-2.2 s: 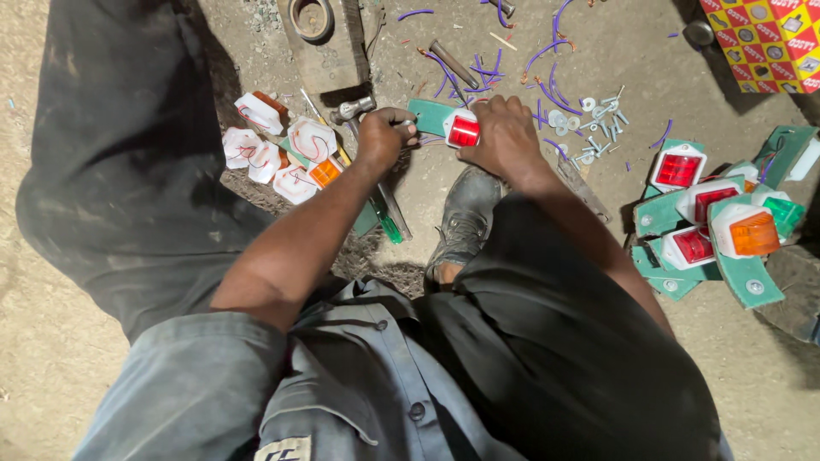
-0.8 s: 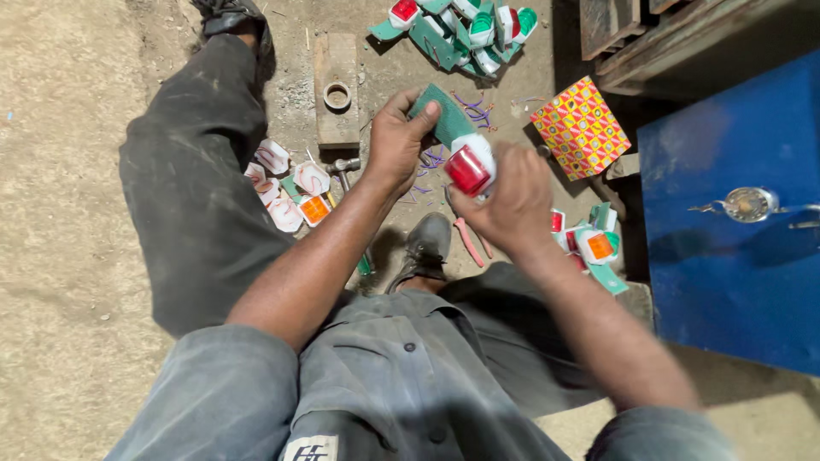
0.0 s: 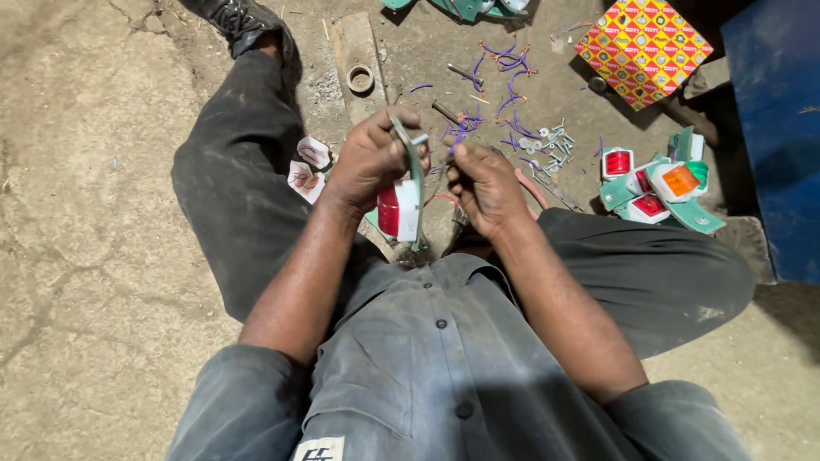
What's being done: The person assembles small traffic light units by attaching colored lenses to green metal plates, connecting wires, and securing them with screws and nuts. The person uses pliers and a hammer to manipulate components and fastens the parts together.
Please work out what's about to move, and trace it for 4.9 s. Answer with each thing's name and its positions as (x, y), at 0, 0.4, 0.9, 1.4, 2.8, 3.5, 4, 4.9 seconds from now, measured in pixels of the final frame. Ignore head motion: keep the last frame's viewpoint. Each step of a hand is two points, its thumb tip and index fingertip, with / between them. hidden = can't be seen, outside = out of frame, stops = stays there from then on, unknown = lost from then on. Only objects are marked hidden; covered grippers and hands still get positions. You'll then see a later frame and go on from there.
red light unit on green plate: (405, 192) (413, 192) (414, 195) (416, 196) (421, 205) (430, 209) (433, 208) (419, 200)
short purple wire: (456, 140) (447, 149) (439, 154) hidden hidden hidden hidden hidden
left hand: (401, 145)/(413, 120) (414, 157)/(419, 137) (417, 164)/(420, 146) (418, 166)/(422, 142) (445, 191)/(442, 168) (446, 178)/(443, 167) (441, 177)/(443, 172) (426, 146)/(439, 139)
right hand: (458, 148)/(444, 144) (441, 175)/(442, 165) (440, 184)/(442, 172) (447, 188)/(443, 179) (456, 176)/(453, 166) (512, 161)/(515, 155) (552, 165)/(555, 160) (488, 131)/(481, 124)

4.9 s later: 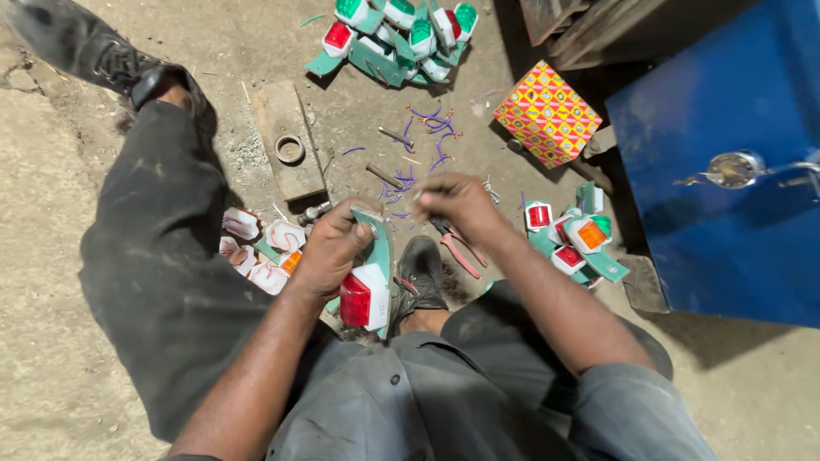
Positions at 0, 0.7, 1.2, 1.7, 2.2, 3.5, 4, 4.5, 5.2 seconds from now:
red light unit on green plate: (366, 279) (370, 306) (366, 309) (365, 318) (362, 324) (360, 323) (360, 323) (366, 320) (646, 334)
left hand: (370, 226)/(382, 214) (376, 261)/(386, 233) (366, 263)/(379, 232) (365, 264)/(374, 240) (363, 269)/(372, 246) (359, 271)/(370, 251) (365, 272)/(372, 250) (388, 285)/(389, 249) (327, 213)/(318, 170)
right hand: (426, 199)/(419, 191) (402, 244)/(400, 249) (398, 250)/(393, 255) (399, 261)/(398, 254) (408, 247)/(406, 255) (417, 259)/(403, 267) (400, 266)/(395, 262) (408, 269)/(390, 266) (686, 320)/(688, 310)

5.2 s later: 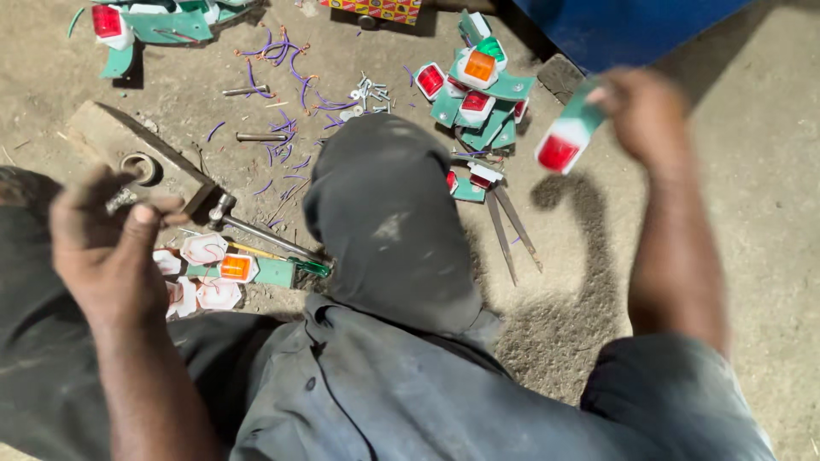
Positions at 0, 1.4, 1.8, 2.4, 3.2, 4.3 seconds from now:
brown tray of nuts and bolts: hidden hidden hidden outside outside (146, 169)
left hand: (152, 208)/(106, 173) (218, 227)/(205, 217) (224, 209)/(213, 196) (231, 212)/(218, 200) (161, 185)/(153, 172) (126, 195)/(94, 184)

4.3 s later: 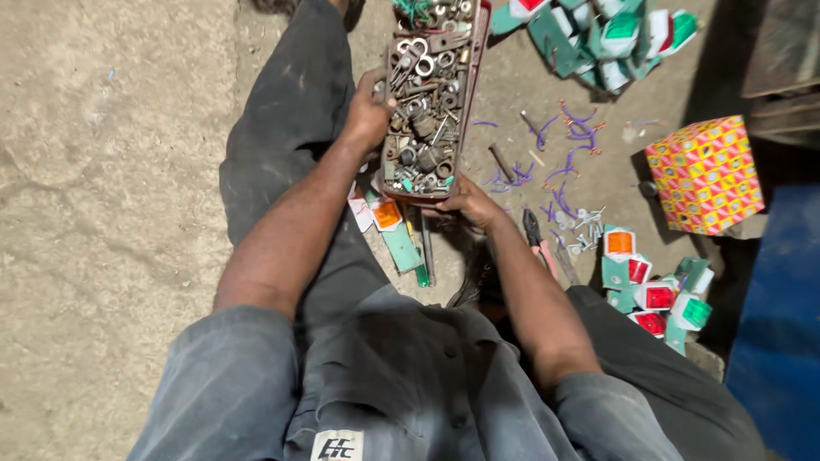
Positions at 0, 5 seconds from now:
brown tray of nuts and bolts: (430, 96) (440, 152)
left hand: (400, 93)/(393, 62) (425, 141)/(430, 131)
right hand: (440, 208)/(429, 168) (443, 162)/(449, 152)

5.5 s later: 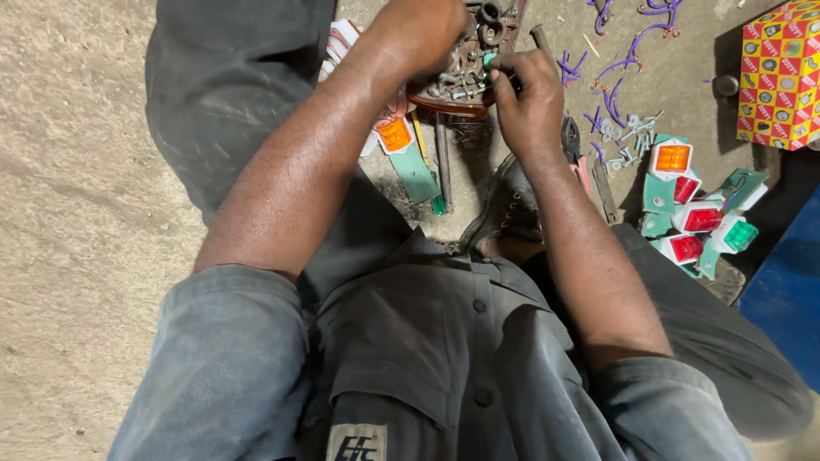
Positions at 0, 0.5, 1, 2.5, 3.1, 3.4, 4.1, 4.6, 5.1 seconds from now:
brown tray of nuts and bolts: (471, 49) (471, 49) (471, 49) (471, 49) (471, 49) (471, 49) (471, 49) (471, 49) outside
left hand: (441, 53)/(447, 38) (431, 31)/(428, 25) (438, 32)/(441, 20) outside outside outside outside outside (427, 18)/(401, 27)
right hand: (498, 74)/(498, 65) (464, 108)/(448, 85) (470, 93)/(464, 76) (508, 27)/outside outside outside (488, 11)/outside (520, 9)/outside outside

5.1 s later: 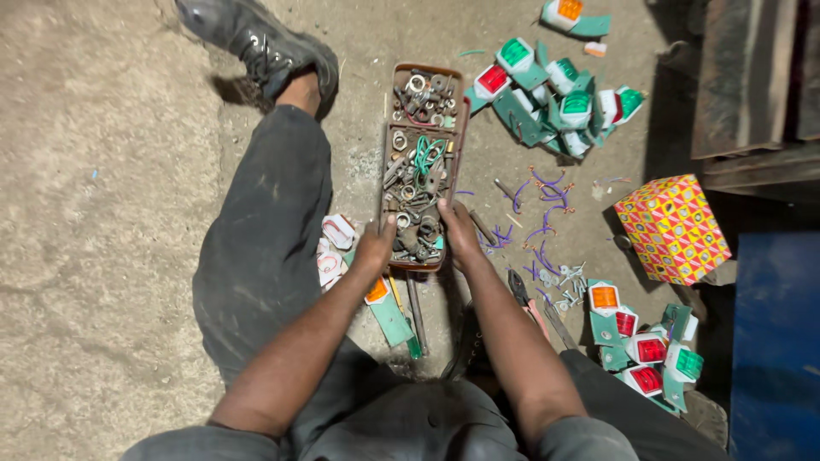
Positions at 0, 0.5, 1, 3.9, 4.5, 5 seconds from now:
orange light unit on green plate: (605, 306) (605, 306) (605, 306) (605, 306) (636, 316) (654, 328)
brown tray of nuts and bolts: (422, 166) (429, 161) (575, 141) hidden hidden hidden
left hand: (395, 212)/(379, 217) (387, 209)/(384, 198) (443, 207)/(467, 192) (392, 266)/(385, 252) (385, 283)/(382, 267) (380, 287)/(376, 275)
right hand: (441, 196)/(433, 197) (440, 193)/(436, 185) (576, 176)/(563, 159) (760, 380)/(775, 364) (614, 339)/(631, 312) (653, 344)/(669, 334)

